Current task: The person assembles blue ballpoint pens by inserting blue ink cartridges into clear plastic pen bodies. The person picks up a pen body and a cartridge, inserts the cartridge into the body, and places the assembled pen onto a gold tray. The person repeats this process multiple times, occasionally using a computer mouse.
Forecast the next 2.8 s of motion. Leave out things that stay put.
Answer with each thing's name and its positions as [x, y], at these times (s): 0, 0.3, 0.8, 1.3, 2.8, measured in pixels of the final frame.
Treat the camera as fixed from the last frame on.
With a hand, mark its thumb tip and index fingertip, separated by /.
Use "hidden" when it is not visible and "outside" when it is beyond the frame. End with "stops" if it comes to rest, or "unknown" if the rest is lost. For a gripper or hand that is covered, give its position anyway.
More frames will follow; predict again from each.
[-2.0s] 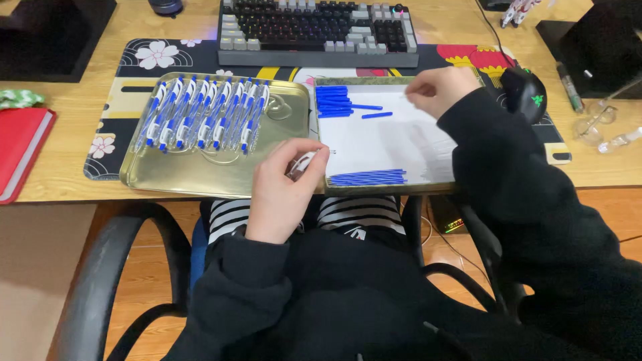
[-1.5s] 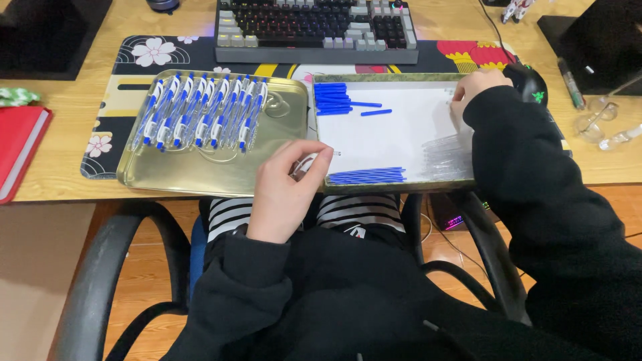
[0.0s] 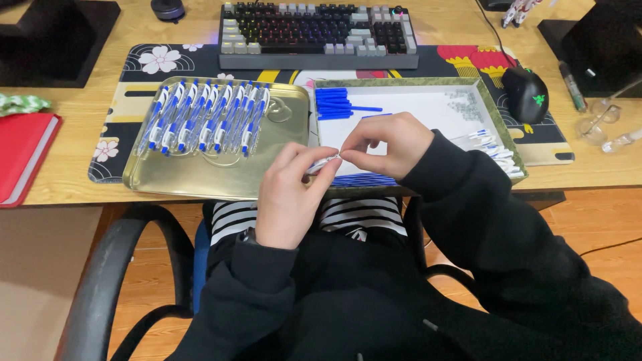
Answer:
thin blue ink cartridge: hidden hidden hidden [365, 180] [352, 127]
right hand: [344, 152]/[344, 153] [344, 154]/[346, 156] [360, 168]/[358, 160] [356, 179]/[355, 173] [373, 89]/[372, 93]

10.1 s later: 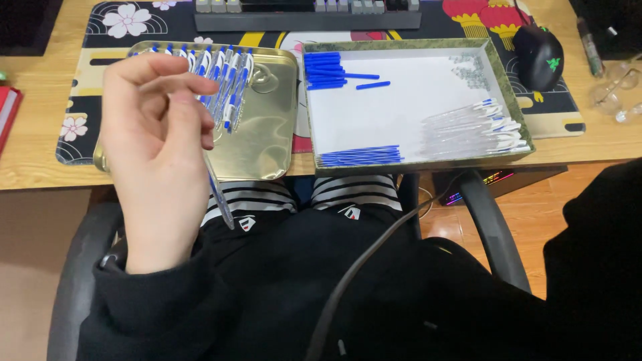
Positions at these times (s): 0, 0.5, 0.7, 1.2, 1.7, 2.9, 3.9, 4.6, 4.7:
clear pen body with white clip: [211, 172] [248, 174] hidden hidden hidden [279, 124] [284, 130] [297, 137] [297, 135]
black computer mouse: [539, 57] [539, 57] [539, 57] [528, 40] [527, 45] [527, 62] [534, 75] stops
left hand: [180, 91]/[178, 76] [268, 106]/[258, 68] [282, 110]/[281, 79] [256, 97]/[270, 86] [269, 104]/[287, 95] [287, 122]/[297, 111] [293, 131]/[305, 120] [309, 138]/[319, 126] [310, 136]/[318, 124]

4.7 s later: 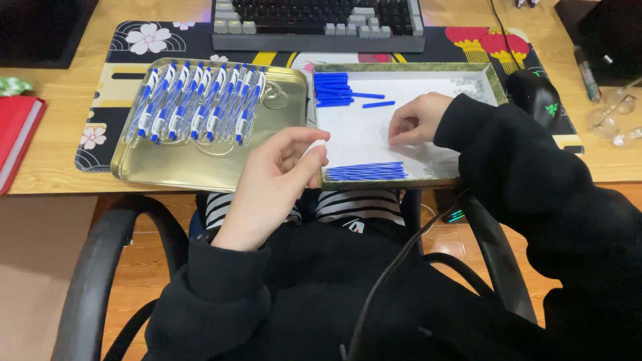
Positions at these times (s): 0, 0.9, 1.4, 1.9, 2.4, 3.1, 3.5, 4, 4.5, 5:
clear pen body with white clip: [311, 149] [302, 153] [297, 163] [308, 166] [308, 165] [308, 164] [309, 168] [242, 120] [245, 111] [238, 105]
blue plastic pen plunger: [378, 104] [380, 97] [346, 149] [358, 151] [341, 146] [327, 157] hidden hidden hidden hidden
left hand: [323, 150]/[330, 140] [317, 152]/[318, 136] [323, 153]/[330, 145] [336, 159]/[340, 148] [333, 159]/[333, 147] [334, 157]/[332, 149] [332, 157]/[335, 151] [247, 127]/[244, 108] [245, 110]/[238, 118] [247, 103]/[233, 94]
right hand: [393, 144]/[395, 142] [384, 105]/[374, 86] [352, 150]/[337, 117] [346, 155]/[342, 141] [354, 136]/[350, 126] [337, 146]/[333, 150] [345, 154]/[331, 146] [526, 68]/[526, 64] [527, 99]/[554, 84] [525, 102]/[530, 76]

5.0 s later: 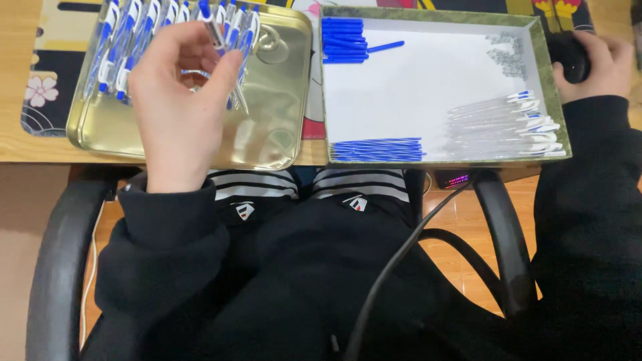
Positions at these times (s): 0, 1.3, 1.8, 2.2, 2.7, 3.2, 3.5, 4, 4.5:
clear pen body with white clip: [223, 55] [191, 54] [198, 61] [206, 47] [142, 28] [195, 69] [235, 78] [249, 79] [261, 76]
black computer mouse: [570, 56] [562, 32] [554, 30] [565, 31] [560, 31] [560, 34] [554, 32] stops
left hand: [234, 53]/[216, 40] [196, 42]/outside [196, 38]/outside [217, 34]/[183, 13] [133, 11]/[102, 19] [210, 62]/[179, 66] [236, 84]/[215, 83] [243, 88]/[236, 87] [254, 99]/[256, 82]
right hand: [563, 65]/[577, 34] [553, 41]/[567, 9] [544, 38]/[555, 9] [554, 39]/[570, 6] [549, 39]/[568, 7] [551, 43]/[568, 11] [538, 43]/[558, 9] [534, 40]/[552, 7] [543, 41]/[556, 9]

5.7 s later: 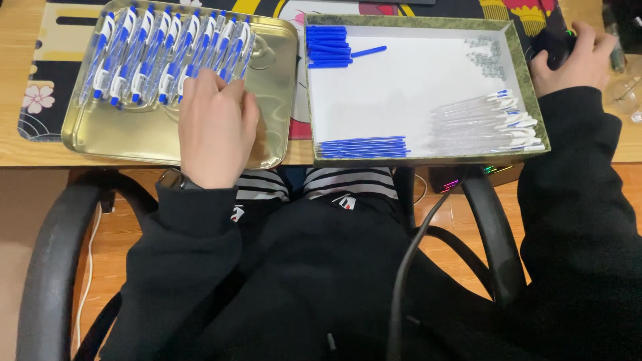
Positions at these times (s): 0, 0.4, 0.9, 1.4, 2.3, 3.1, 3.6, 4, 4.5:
clear pen body with white clip: [244, 66] [240, 76] [239, 77] stops
black computer mouse: [554, 46] [554, 47] [550, 46] [546, 46] [552, 50] [543, 45] [544, 45] [546, 63] [546, 63]
left hand: [247, 95]/[241, 94] [240, 98]/[234, 74] [238, 112]/[242, 93] [243, 111]/[251, 96] [246, 122]/[256, 105] [328, 123]/[320, 112] [384, 186]/[385, 125] [329, 151]/[369, 119] [347, 162]/[366, 118]
right hand: [547, 53]/[570, 30] [546, 56]/[572, 33] [544, 52]/[562, 30] [540, 51]/[555, 30] [545, 54]/[561, 33] [535, 49]/[550, 27] [540, 46]/[555, 23] [573, 26]/[591, 9] [543, 14]/[544, 17]

